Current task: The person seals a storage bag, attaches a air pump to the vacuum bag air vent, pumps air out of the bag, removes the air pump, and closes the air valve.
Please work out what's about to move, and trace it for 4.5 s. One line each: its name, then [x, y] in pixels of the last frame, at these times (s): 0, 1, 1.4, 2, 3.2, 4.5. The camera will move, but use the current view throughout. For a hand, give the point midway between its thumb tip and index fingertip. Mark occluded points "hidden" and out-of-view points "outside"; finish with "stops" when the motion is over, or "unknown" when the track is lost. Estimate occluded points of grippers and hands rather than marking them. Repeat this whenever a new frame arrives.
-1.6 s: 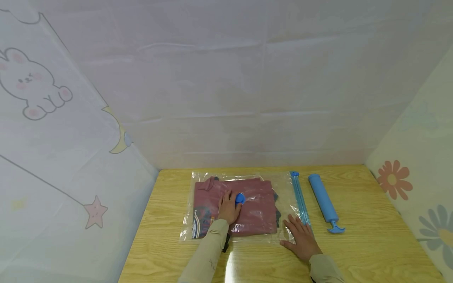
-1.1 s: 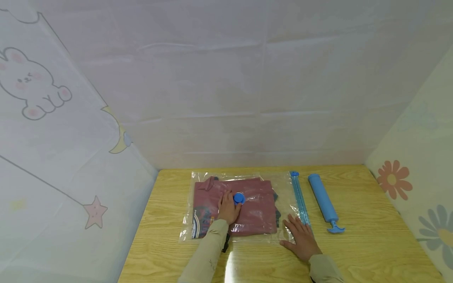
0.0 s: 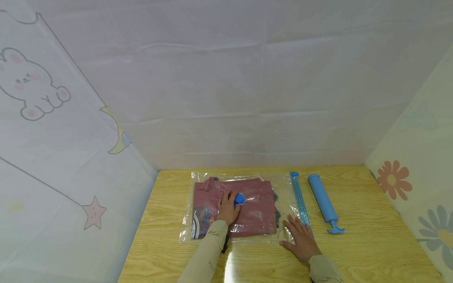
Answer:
round blue valve cap: [239, 198] [239, 198] [239, 198] [237, 197] [184, 200] [174, 208]
left hand: [244, 199] [243, 199] [242, 198] [241, 197] [187, 201] [177, 209]

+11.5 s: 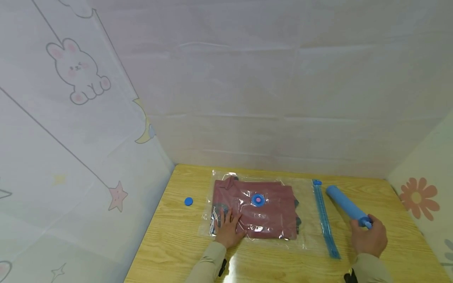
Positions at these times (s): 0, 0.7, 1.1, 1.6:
blue hand air pump: [348, 207] [348, 204] [343, 201] [319, 192]
right hand: [372, 218] [372, 205] [364, 194] [341, 184]

